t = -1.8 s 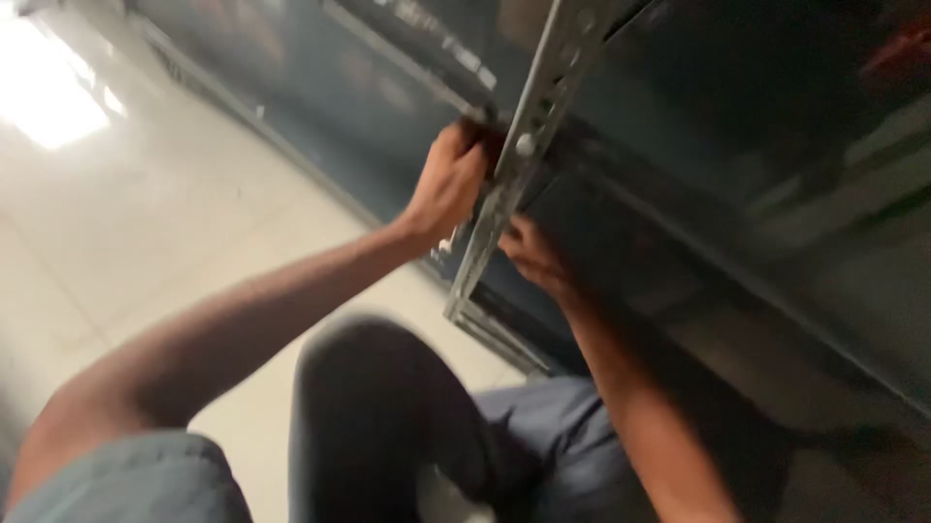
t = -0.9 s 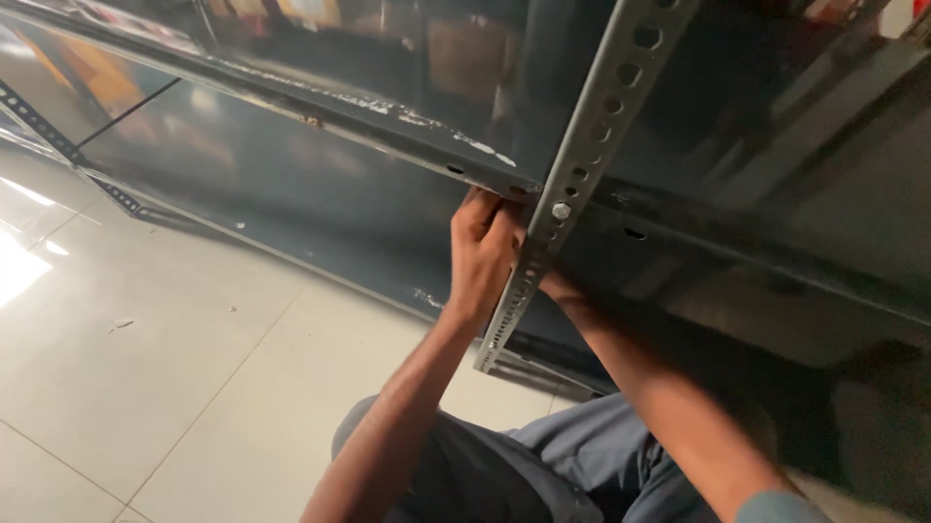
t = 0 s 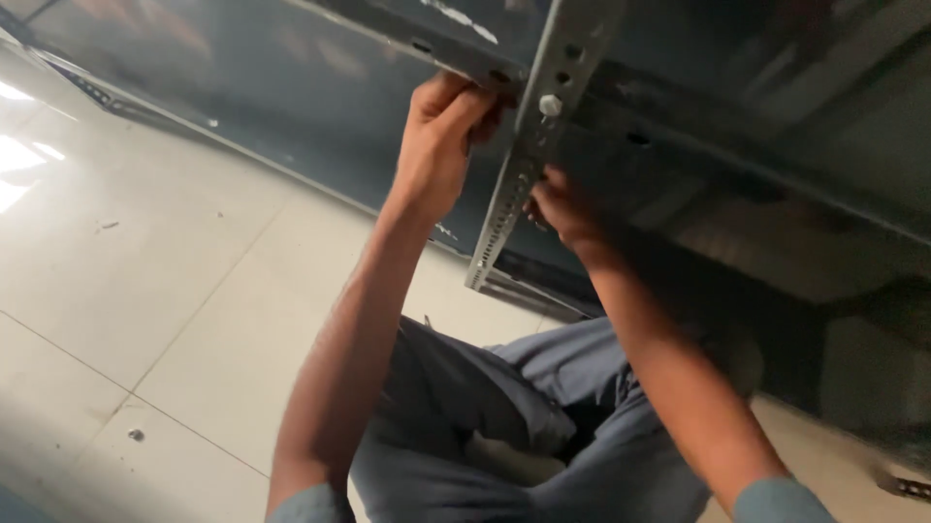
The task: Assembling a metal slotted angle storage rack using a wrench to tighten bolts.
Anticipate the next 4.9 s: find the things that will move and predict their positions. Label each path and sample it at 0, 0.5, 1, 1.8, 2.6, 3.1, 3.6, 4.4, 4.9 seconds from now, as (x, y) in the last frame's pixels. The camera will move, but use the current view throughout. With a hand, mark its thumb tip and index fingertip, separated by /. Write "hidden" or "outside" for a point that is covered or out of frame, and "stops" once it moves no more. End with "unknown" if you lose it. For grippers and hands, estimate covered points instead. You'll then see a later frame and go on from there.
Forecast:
long silver offset ring wrench: hidden (448, 171) hidden hidden (463, 157) (429, 176) (412, 149) (428, 153) (432, 161)
small silver open-ended wrench: (538, 218) (564, 189) (579, 205) (572, 191) (558, 208) (473, 183) (457, 162) (474, 168) (495, 180)
left hand: (485, 93)/(508, 95) (463, 95)/(476, 94) (487, 99)/(497, 91) (478, 96)/(495, 92) (481, 91)/(490, 94) (407, 112)/(409, 84) (394, 142)/(394, 104) (419, 150)/(420, 117) (429, 153)/(425, 126)
right hand: (537, 197)/(529, 192) (577, 172)/(554, 191) (584, 175)/(572, 176) (581, 168)/(566, 162) (553, 159)/(543, 166) (456, 185)/(448, 189) (441, 171)/(440, 182) (451, 173)/(457, 186) (480, 181)/(474, 177)

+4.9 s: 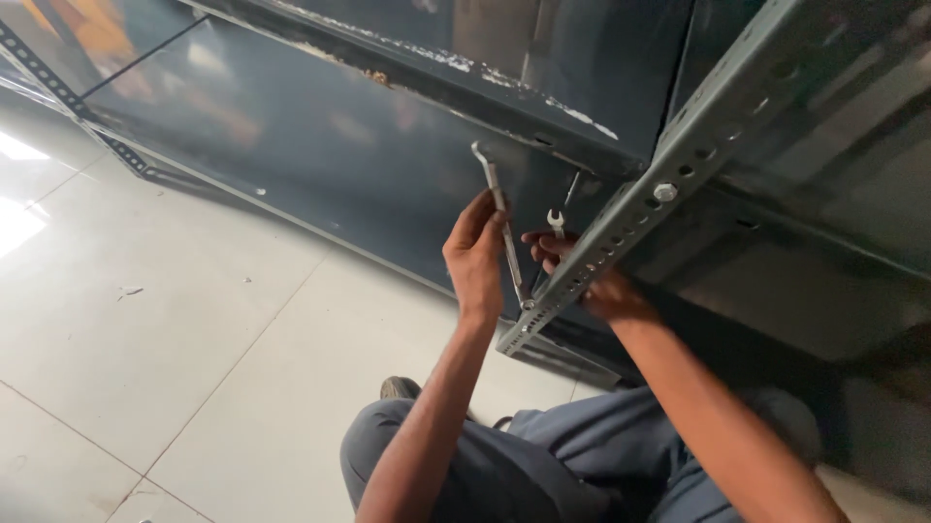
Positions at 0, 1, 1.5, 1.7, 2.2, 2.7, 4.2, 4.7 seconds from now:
long silver offset ring wrench: (503, 222) (504, 214) (536, 241) (551, 253) (546, 243) hidden hidden hidden
small silver open-ended wrench: (560, 240) (557, 226) (611, 302) (622, 290) (629, 290) (641, 285) (644, 280) (651, 263)
left hand: (503, 216)/(496, 190) (493, 209)/(484, 175) (576, 166)/(591, 174) (579, 159)/(594, 163) (585, 165)/(599, 184) (593, 161)/(610, 163) (574, 140)/(582, 142) (574, 153)/(582, 140)
right hand: (547, 241)/(538, 237) (537, 230)/(525, 229) (607, 245)/(585, 256) (622, 229)/(586, 234) (625, 224)/(599, 241) (644, 218)/(597, 225) (658, 208)/(632, 239) (672, 203)/(656, 207)

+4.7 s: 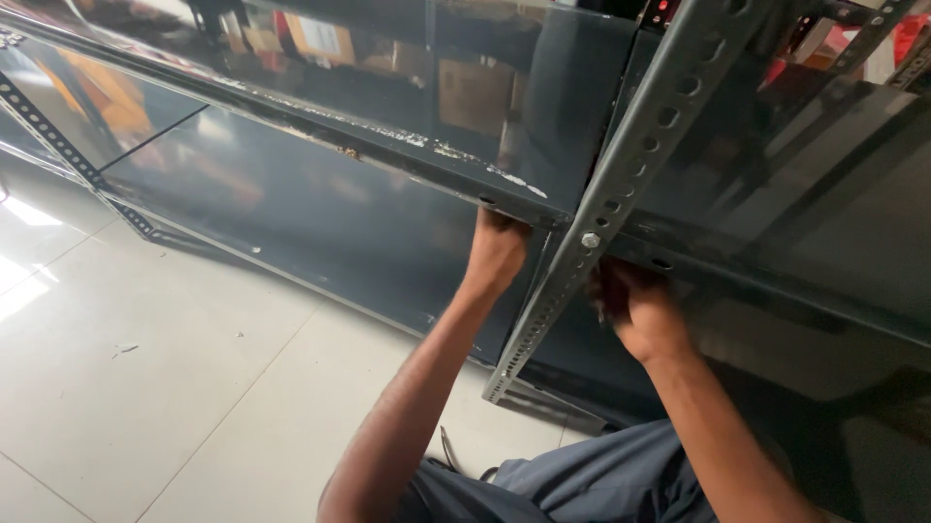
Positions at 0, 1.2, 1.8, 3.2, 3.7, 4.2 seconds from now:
small silver open-ended wrench: (602, 308) (608, 284) (598, 279) (597, 284) (588, 288) hidden
left hand: (525, 215)/(530, 204) (525, 220)/(542, 219) (522, 220)/(538, 205) (515, 210)/(531, 205) (528, 217)/(547, 236) (536, 218)/(545, 208)
right hand: (613, 253)/(600, 258) (632, 240)/(622, 241) (622, 242)/(612, 236) (593, 262)/(597, 242) (595, 279)/(590, 258) (587, 239)/(581, 237)

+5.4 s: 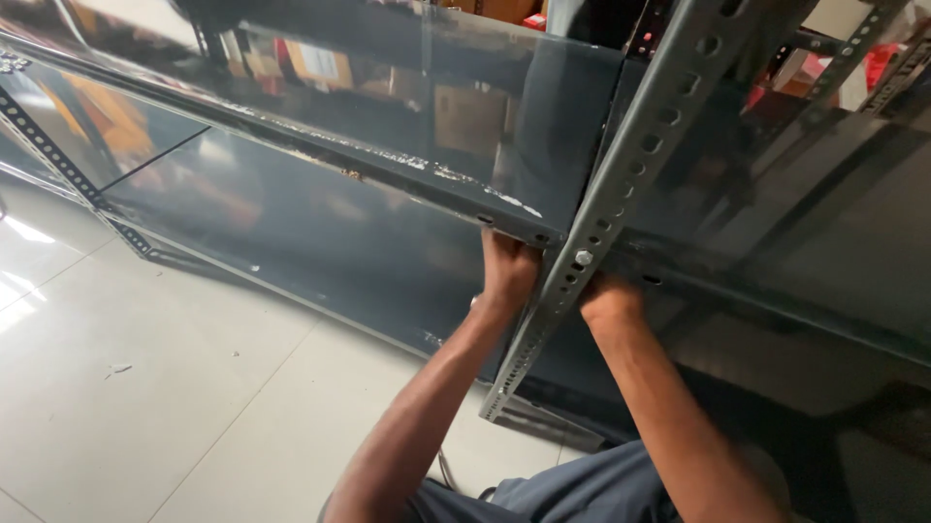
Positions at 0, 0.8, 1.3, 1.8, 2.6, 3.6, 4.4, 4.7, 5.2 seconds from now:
long silver offset ring wrench: (476, 302) (494, 302) (483, 269) hidden hidden hidden hidden hidden hidden
left hand: (539, 229)/(536, 224) (529, 231)/(544, 242) (542, 226)/(533, 236) (533, 227)/(529, 227) (517, 225)/(523, 225) (529, 214)/(527, 230) (517, 263)/(519, 249) (523, 256)/(524, 229) (532, 221)/(529, 237)
right hand: (614, 242)/(601, 231) (619, 245)/(602, 229) (601, 234)/(593, 232) (594, 236)/(584, 233) (566, 267)/(572, 247) (605, 225)/(595, 215) (578, 257)/(591, 229) (601, 234)/(589, 220) (637, 201)/(621, 187)

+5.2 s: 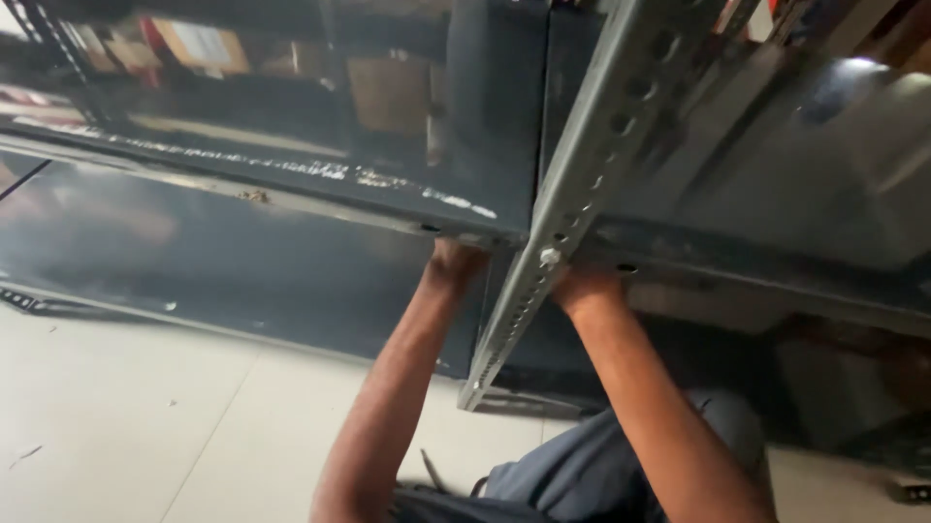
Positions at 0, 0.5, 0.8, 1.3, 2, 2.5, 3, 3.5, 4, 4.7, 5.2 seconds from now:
long silver offset ring wrench: hidden hidden hidden hidden (454, 339) hidden hidden hidden hidden hidden (465, 310)
left hand: (490, 207)/(487, 224) (492, 212)/(491, 224) (487, 218)/(490, 237) (461, 224)/(475, 226) (482, 236)/(489, 249) (482, 225)/(488, 227) (472, 210)/(474, 206) (468, 224)/(472, 221) (474, 215)/(482, 222) (467, 231)/(476, 237) (478, 246)/(486, 237)
right hand: (600, 182)/(581, 165) (587, 222)/(563, 201) (574, 229)/(554, 217) (576, 228)/(561, 229) (564, 222)/(547, 218) (567, 225)/(552, 214) (539, 254)/(545, 223) (525, 251)/(533, 227) (528, 266)/(537, 241) (544, 239)/(528, 224) (537, 258)/(545, 234)

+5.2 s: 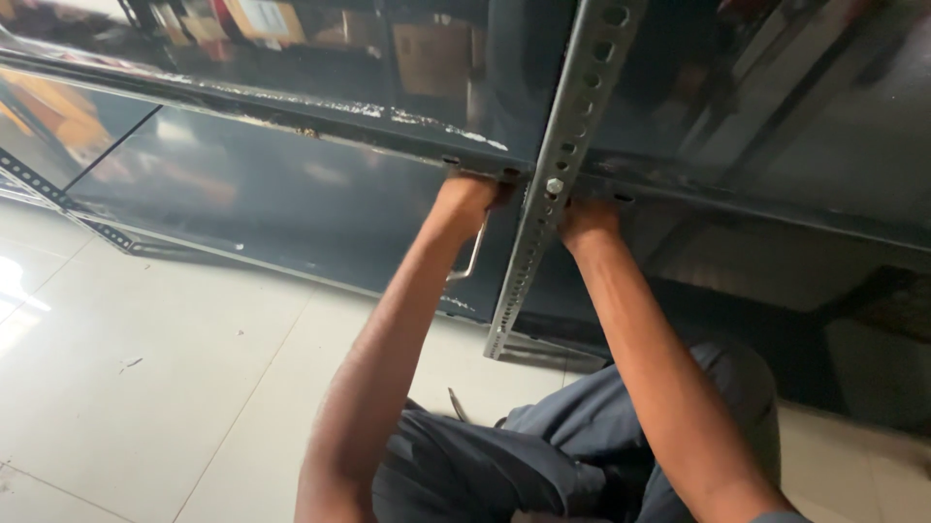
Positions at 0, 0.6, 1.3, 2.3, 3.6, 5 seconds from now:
long silver offset ring wrench: (482, 232) hidden hidden (438, 211) hidden (443, 246)
left hand: (493, 171)/(501, 164) (497, 156)/(498, 153) (461, 143)/(473, 143) (472, 146)/(483, 153) (477, 149)/(482, 151) (447, 160)/(472, 161)
right hand: (552, 192)/(561, 171) (550, 185)/(564, 149) (552, 189)/(559, 166) (552, 203)/(560, 188) (541, 192)/(548, 164) (546, 181)/(551, 160)

